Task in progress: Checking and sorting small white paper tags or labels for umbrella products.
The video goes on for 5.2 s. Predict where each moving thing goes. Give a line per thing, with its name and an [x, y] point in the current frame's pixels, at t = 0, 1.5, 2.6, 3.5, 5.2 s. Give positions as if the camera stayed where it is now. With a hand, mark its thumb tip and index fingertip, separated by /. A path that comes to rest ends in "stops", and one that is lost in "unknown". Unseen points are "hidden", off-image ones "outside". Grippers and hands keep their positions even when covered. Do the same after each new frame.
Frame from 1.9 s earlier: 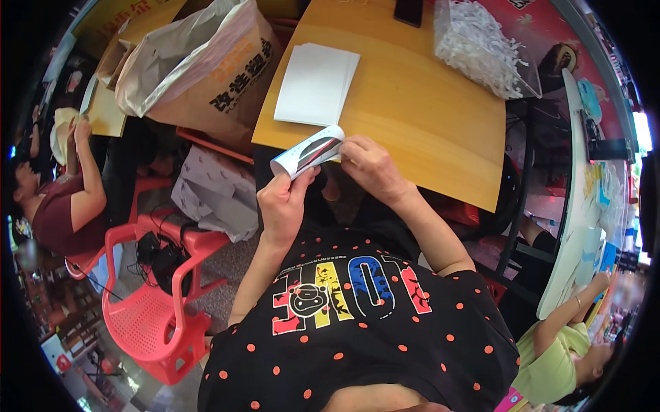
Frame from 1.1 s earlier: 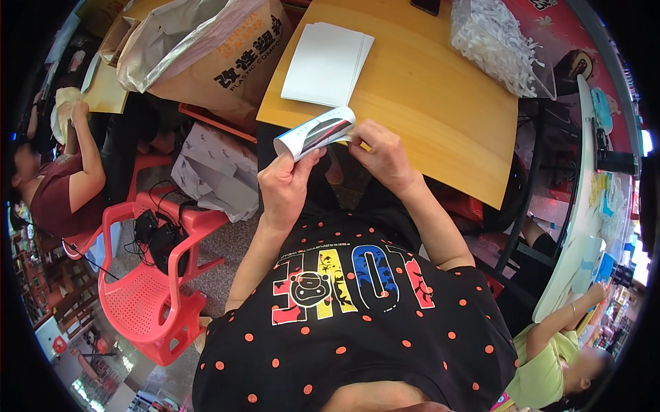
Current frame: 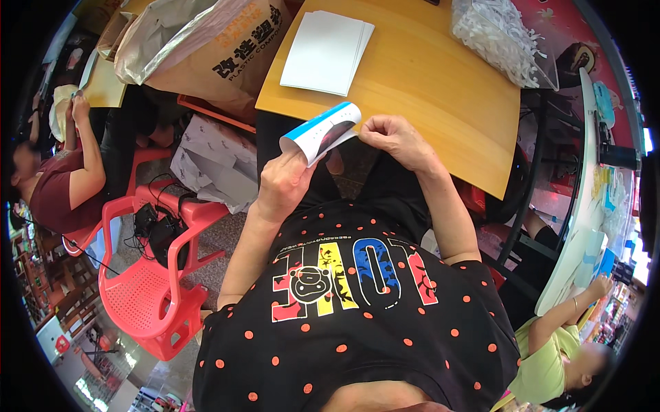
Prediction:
umbrella paper label: [321, 132] [326, 129] [338, 112] [338, 121] hidden
left hand: [317, 154]/[316, 142] [317, 149]/[320, 139] [317, 121]/[326, 113] [344, 128]/[333, 122] [296, 150]/[274, 132]
right hand: [360, 133]/[362, 141] [452, 180]/[447, 174] [387, 116]/[390, 116] [357, 125]/[356, 118] [528, 392]/outside

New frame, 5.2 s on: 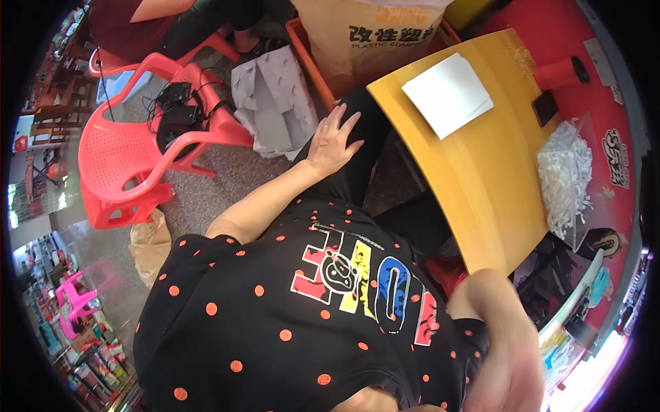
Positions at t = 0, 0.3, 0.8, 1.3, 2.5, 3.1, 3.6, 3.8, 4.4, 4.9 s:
umbrella paper label: [447, 96] [447, 96] [449, 93] [434, 99] [377, 206] [381, 210] [387, 196] [389, 194] [393, 185] [404, 182]
left hand: [361, 145]/[357, 117] [361, 143]/[359, 113] [359, 144]/[358, 115] [362, 116]/[374, 129] [351, 210]/[366, 223] [350, 211]/[375, 222] [356, 204]/[363, 206] [361, 204]/[371, 203] [370, 192]/[377, 188] [381, 174]/[392, 176]
right hand: outside [436, 131]/[451, 115] [441, 131]/[442, 125] [445, 152]/[446, 139] [408, 220]/[404, 214] [414, 215]/[414, 209] [421, 213]/[423, 207] [421, 208]/[424, 202] [421, 203]/[423, 194] [431, 203]/[432, 195]

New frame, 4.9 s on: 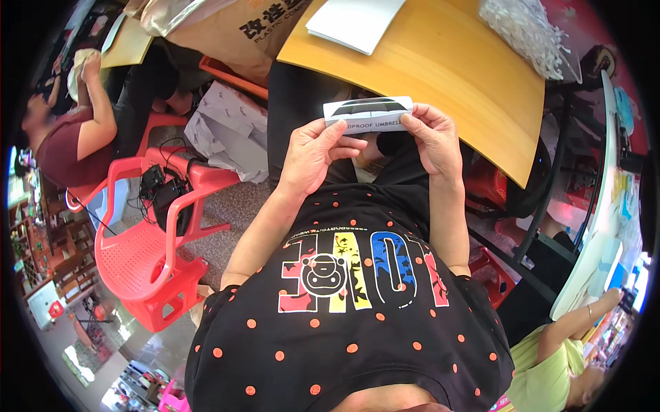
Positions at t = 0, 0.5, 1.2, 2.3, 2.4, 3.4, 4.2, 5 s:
umbrella paper label: [368, 115] [348, 126] [369, 90] [358, 76] [356, 76] [354, 69] [352, 75] [356, 84]
left hand: [338, 121]/[351, 117] [317, 129]/[334, 126] [337, 84]/[355, 90] [335, 73]/[347, 77] [333, 72]/[346, 77] [346, 82]/[350, 80] [338, 92]/[341, 82] [349, 102]/[347, 89]
right hand: [405, 116]/[403, 109] [388, 128]/[385, 122] [398, 98]/[390, 92] [397, 85]/[396, 78] [399, 85]/[399, 77] [389, 97]/[392, 87] [405, 80]/[402, 83] [393, 94]/[393, 103]

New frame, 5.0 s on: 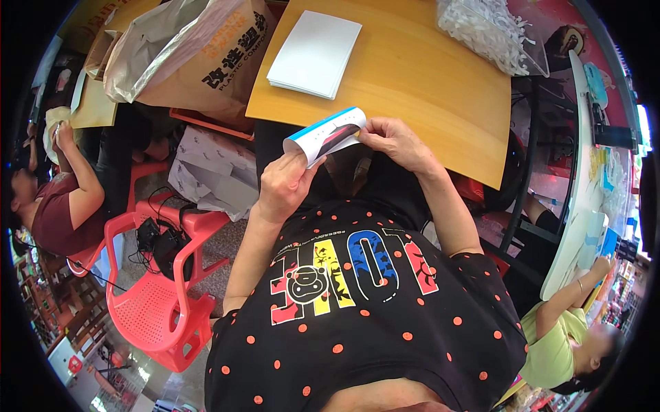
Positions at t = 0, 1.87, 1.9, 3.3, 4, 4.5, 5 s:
umbrella paper label: [324, 135] [315, 117] [316, 118] [323, 130] [137, 36] hidden hidden
umbrella paper label: [315, 54] [315, 54] [315, 54] [315, 54] [315, 54] [312, 54] [304, 71]
left hand: [320, 158]/[316, 147] [288, 126]/[303, 122] [289, 126]/[304, 123] [290, 140]/[301, 143] [134, 81]/[137, 76] [270, 154]/[274, 147] [266, 136]/[287, 140]
right hand: [360, 136]/[361, 143] [362, 115]/[364, 114] [362, 114]/[364, 114] [356, 130]/[355, 138] [359, 120]/[348, 121] [334, 98]/[330, 83] [338, 106]/[333, 98]

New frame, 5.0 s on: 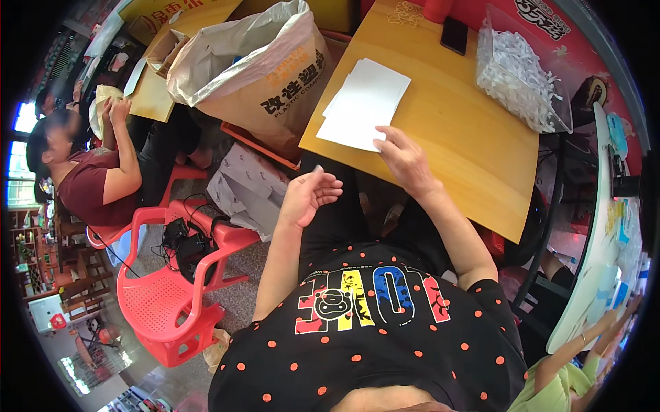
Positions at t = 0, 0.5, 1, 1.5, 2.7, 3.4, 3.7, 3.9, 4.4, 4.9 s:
umbrella paper label: [358, 115] [366, 186] [374, 161] [366, 181] [364, 179] [360, 182] [355, 182] [358, 183] [356, 182] [353, 178]
left hand: [315, 168]/[333, 175] [342, 189]/[352, 180] [318, 186]/[326, 169] [337, 190]/[347, 189] [349, 192]/[358, 186] [351, 192]/[360, 185] [343, 191]/[353, 184] [348, 194]/[357, 186] [352, 193]/[356, 184] [349, 195]/[351, 186]
right hand: [384, 152]/[380, 144] [406, 180]/[401, 179] [406, 167]/[404, 163] [404, 183]/[402, 180] [397, 175]/[396, 171] [395, 174]/[393, 171] [387, 179]/[386, 178] [383, 182]/[384, 181] [385, 181]/[386, 177] [393, 190]/[393, 186]

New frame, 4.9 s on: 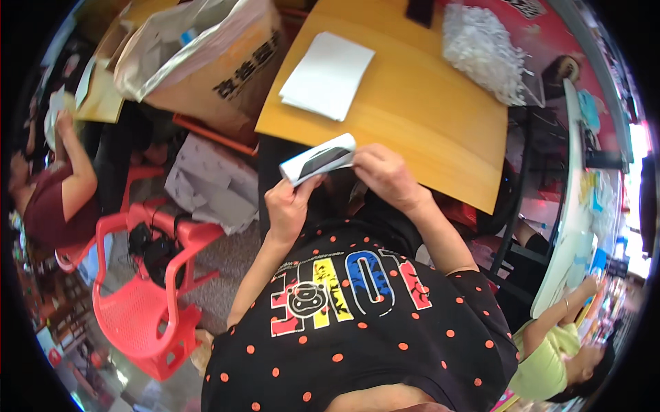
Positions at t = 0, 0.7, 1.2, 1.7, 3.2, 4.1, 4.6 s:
right hand: [360, 168]/[360, 164] [358, 161]/[362, 161] [357, 162]/[361, 158] [363, 160]/[363, 160] [368, 171]/[366, 174] [492, 142]/[488, 141] [474, 84]/[475, 80]

